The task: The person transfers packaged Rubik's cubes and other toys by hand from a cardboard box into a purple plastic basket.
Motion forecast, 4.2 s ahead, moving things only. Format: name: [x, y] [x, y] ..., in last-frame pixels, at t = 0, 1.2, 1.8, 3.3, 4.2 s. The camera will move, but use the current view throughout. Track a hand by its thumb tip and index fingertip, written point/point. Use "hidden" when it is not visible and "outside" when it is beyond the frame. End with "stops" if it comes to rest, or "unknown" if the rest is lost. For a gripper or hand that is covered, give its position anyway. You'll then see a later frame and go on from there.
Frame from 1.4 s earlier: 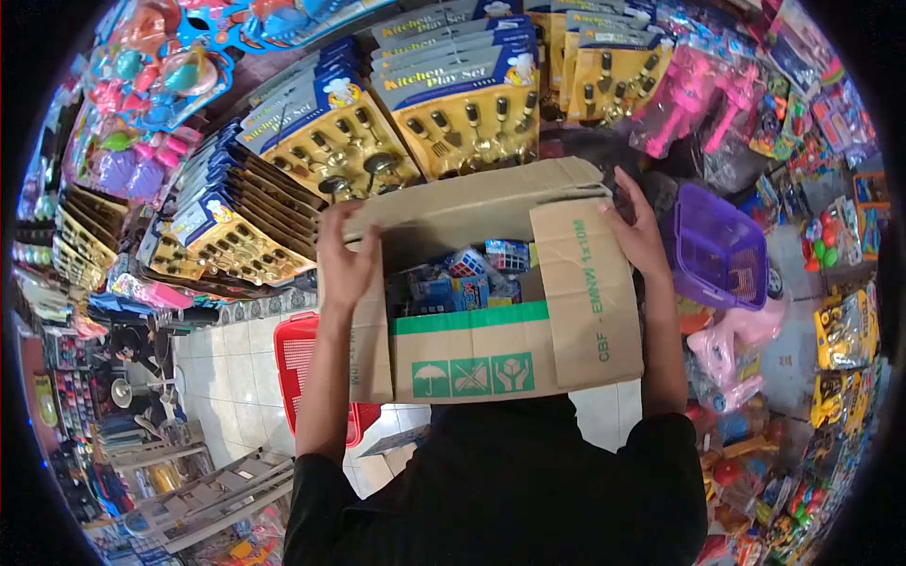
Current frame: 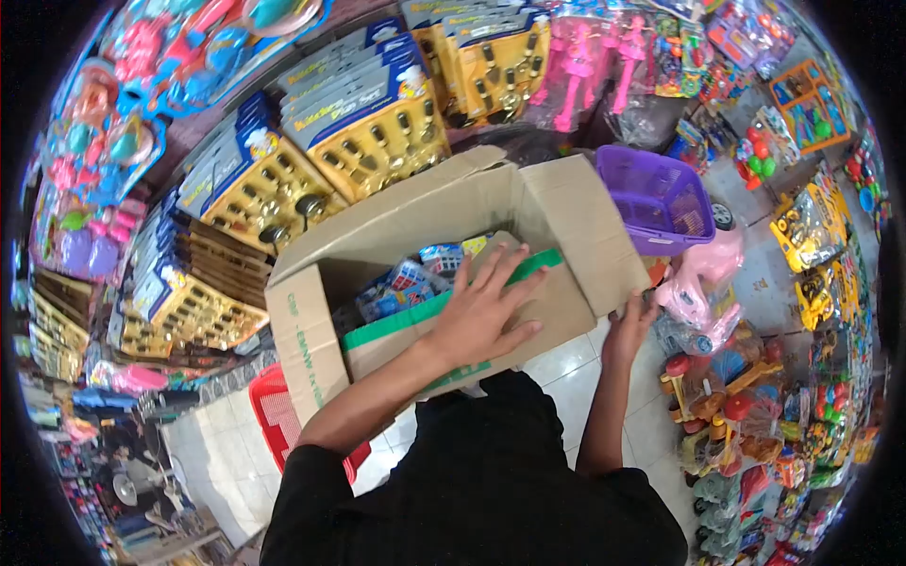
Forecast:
large cardboard box: [446, 283] [389, 322] [382, 368] [430, 311] [430, 311]
cube on blue backing card: [411, 283] [411, 283] [411, 283] [405, 319] [378, 301]
left hand: [539, 328]/[545, 276] [271, 423]/[292, 417] [274, 451]/[290, 446] [379, 340]/[373, 325] [360, 338]/[351, 313]
right hand: [639, 293]/[650, 288] [405, 376]/[406, 312] [456, 490]/[446, 465] [401, 341]/[403, 319] [425, 369]/[409, 344]

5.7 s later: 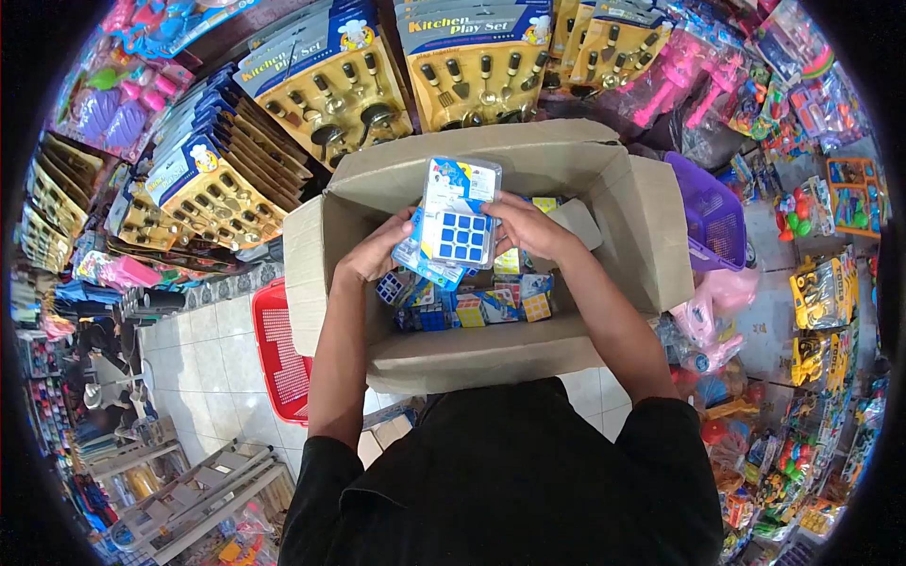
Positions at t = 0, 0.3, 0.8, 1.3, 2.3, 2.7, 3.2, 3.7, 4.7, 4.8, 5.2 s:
cube on blue backing card: [425, 258] [434, 252] [432, 270] [389, 329] [722, 377] [738, 371] [759, 282] [731, 202] [693, 252] [695, 257] [691, 250]
blue-faced cube in clear blister pack: [460, 214] [444, 222] [396, 249] [374, 303] [674, 365] [697, 372] [727, 300] [718, 222] [686, 244] [688, 248] [696, 223]
yellow-faced cube in plastic bag: [507, 260] [507, 260] [507, 260] [501, 263] [736, 439] [753, 414] [776, 323] [751, 233] [717, 231] [716, 233] [712, 219]
left hand: [413, 223]/[428, 213] [413, 243]/[416, 208] [350, 288]/[377, 261] [323, 362]/[346, 328] [707, 432]/[695, 355] [731, 390]/[722, 362] [758, 300]/[745, 280] [736, 208]/[723, 207] [692, 240]/[693, 244] [694, 242]/[692, 245] [685, 238]/[677, 238]
right hand: [483, 204]/[470, 203] [467, 220]/[456, 209] [503, 246]/[506, 230] [510, 269]/[508, 246] [739, 457]/[754, 411] [758, 423]/[765, 397] [784, 331]/[785, 313] [760, 237]/[750, 227] [727, 222]/[714, 224] [726, 223]/[714, 225] [723, 211]/[711, 213]

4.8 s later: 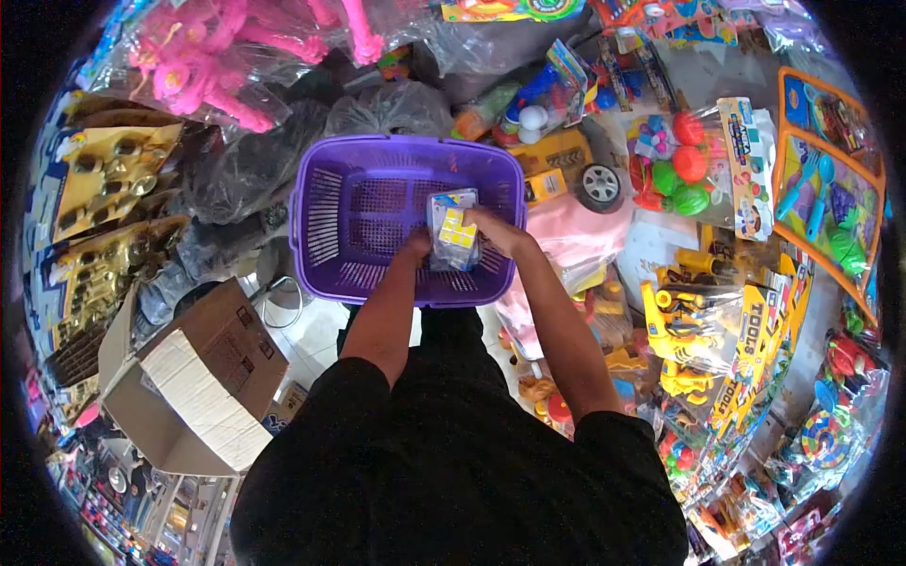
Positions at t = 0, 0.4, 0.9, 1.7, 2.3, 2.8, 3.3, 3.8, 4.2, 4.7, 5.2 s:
purple plastic basket: [408, 221] [408, 221] [408, 221] [408, 221] [406, 220] [404, 238] [399, 265] [381, 285] stops
blue-faced cube in clear blister pack: [453, 225] [448, 197] [435, 213] [449, 215] stops
yellow-faced cube in plastic bag: [457, 231] [449, 206] [450, 214] [431, 244] [412, 252] stops
left hand: [443, 231]/[450, 229] [423, 231]/[420, 225] [419, 206]/[418, 209] [383, 201]/[365, 183] [314, 267]/[298, 244] [314, 282]/[300, 260] [308, 304]/[293, 288] [380, 402]/[383, 394] [376, 449]/[375, 438] [293, 466]/[293, 458] [157, 490]/[158, 486]
right hand: [462, 223]/[451, 219] [453, 201]/[447, 197] [459, 211]/[451, 208] [440, 250]/[457, 231] [422, 260]/[424, 230] [506, 266]/[509, 240] [492, 295]/[509, 275] [403, 398]/[401, 383] [369, 445]/[366, 420] [276, 540]/[259, 529] [185, 500]/[175, 492]

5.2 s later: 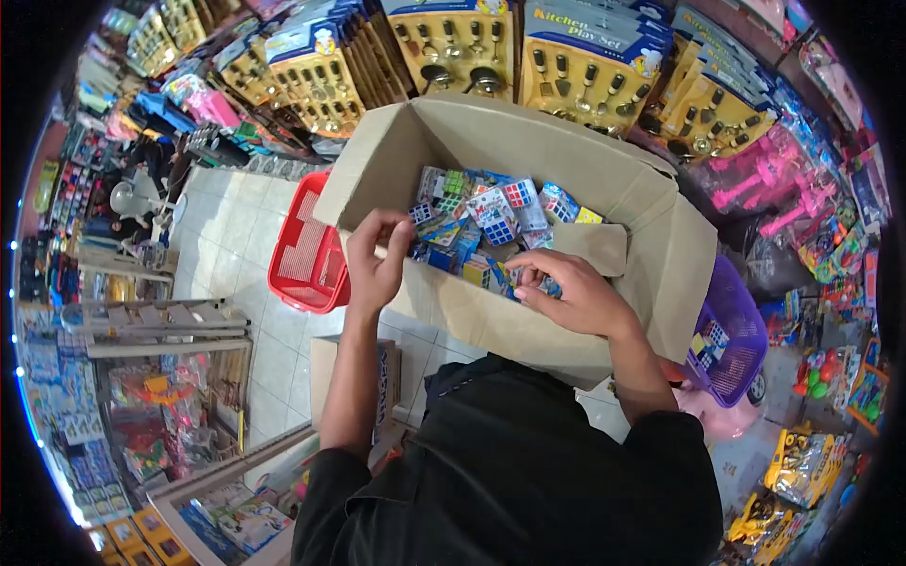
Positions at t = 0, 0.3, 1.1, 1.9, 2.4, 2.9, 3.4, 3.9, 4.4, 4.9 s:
Magic Cube blister pack: [493, 219] [493, 219] [489, 198] [511, 146] [489, 164] [487, 162] [496, 167] [509, 163] [502, 159] [509, 142]
red-faced cube in clear blister pack: [524, 204] [524, 204] [529, 207] [530, 211] [531, 214] [542, 219] [527, 232] [507, 215] [503, 206] [509, 191]
left hand: [409, 226]/[411, 228] [482, 200]/[479, 185] [491, 184]/[492, 176] [486, 166]/[501, 152] [467, 178]/[476, 158] [469, 175]/[481, 160] [482, 179]/[494, 173] [477, 171]/[500, 171] [467, 163]/[491, 169] [467, 149]/[490, 162]
right hand: [522, 295]/[514, 270] [516, 239]/[516, 218] [508, 219]/[528, 188] [508, 164]/[518, 159] [519, 221]/[541, 206] [552, 199]/[554, 201] [539, 189]/[533, 192] [518, 174]/[514, 176] [560, 200]/[565, 198] [549, 218]/[569, 200]

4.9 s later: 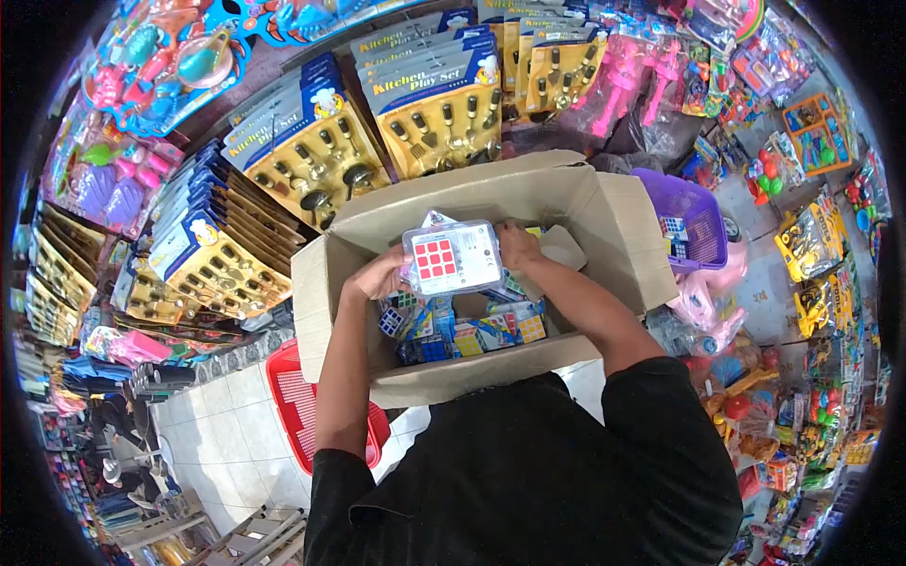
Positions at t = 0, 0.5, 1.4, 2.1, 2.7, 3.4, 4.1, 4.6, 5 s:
Magic Cube blister pack: [435, 224] [413, 233] [612, 403] [746, 337] [739, 297] [708, 219] [634, 240] [642, 251] [647, 240]
red-faced cube in clear blister pack: [453, 259] [440, 264] [658, 403] [755, 349] [760, 303] [746, 218] [735, 203] stops
yellow-faced cube in plastic bag: [510, 241] [562, 209] [657, 411] [748, 369] [749, 323] [746, 233] [737, 217] stops
left hand: [409, 256]/[427, 250] [390, 273]/[406, 256] [626, 435]/[604, 401] [746, 373]/[734, 340] [745, 319]/[730, 296] [710, 228]/[694, 222] [637, 248]/[620, 245] [643, 259]/[621, 243] [659, 253]/[639, 236]
right hand: [498, 256]/[501, 229] [583, 202]/[568, 198] [687, 411]/[678, 388] [766, 370]/[757, 354] [762, 322]/[753, 313] [758, 228]/[742, 224] [750, 212]/[733, 211] stops

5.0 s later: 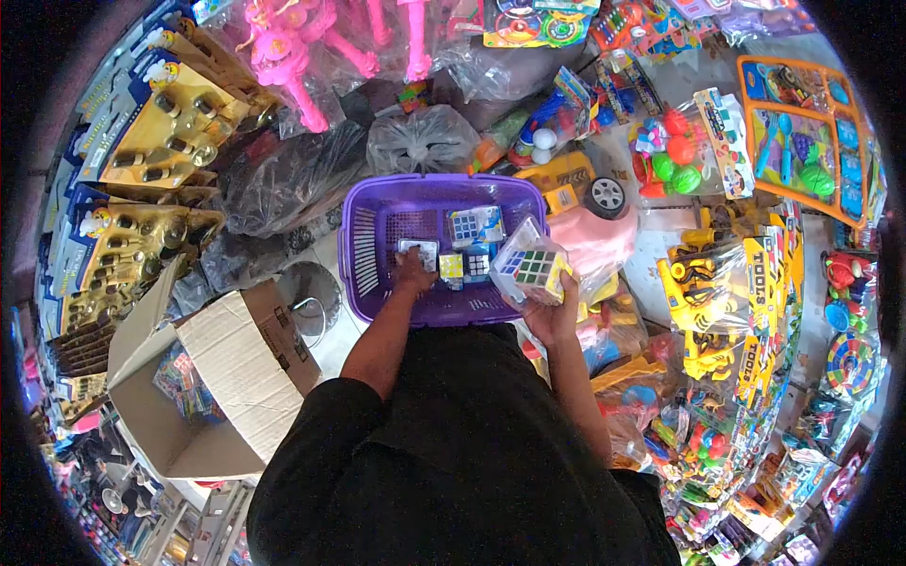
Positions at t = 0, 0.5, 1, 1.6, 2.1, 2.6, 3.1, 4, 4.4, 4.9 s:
red-faced cube in clear blister pack: [525, 260] [468, 259] [411, 238] [404, 223] stops
yellow-faced cube in plastic bag: [542, 272] [487, 267] [496, 256] [500, 275] [481, 244] [481, 265] stops
left hand: [437, 275]/[413, 247] [447, 237]/[455, 250] [399, 239]/[407, 236] [403, 231]/[405, 234] [411, 248]/[400, 246] [450, 287]/[441, 254] [453, 293]/[446, 258] [465, 385]/[456, 371] [423, 436]/[414, 423] [368, 478]/[371, 472]
right hand: [567, 272]/[536, 257] [497, 261]/[477, 257] [504, 251]/[492, 246] [506, 271]/[505, 269] [477, 244]/[493, 238] [480, 268]/[488, 250] [475, 271]/[481, 245] [485, 395]/[479, 387] [462, 429]/[457, 426] [404, 445]/[408, 433]

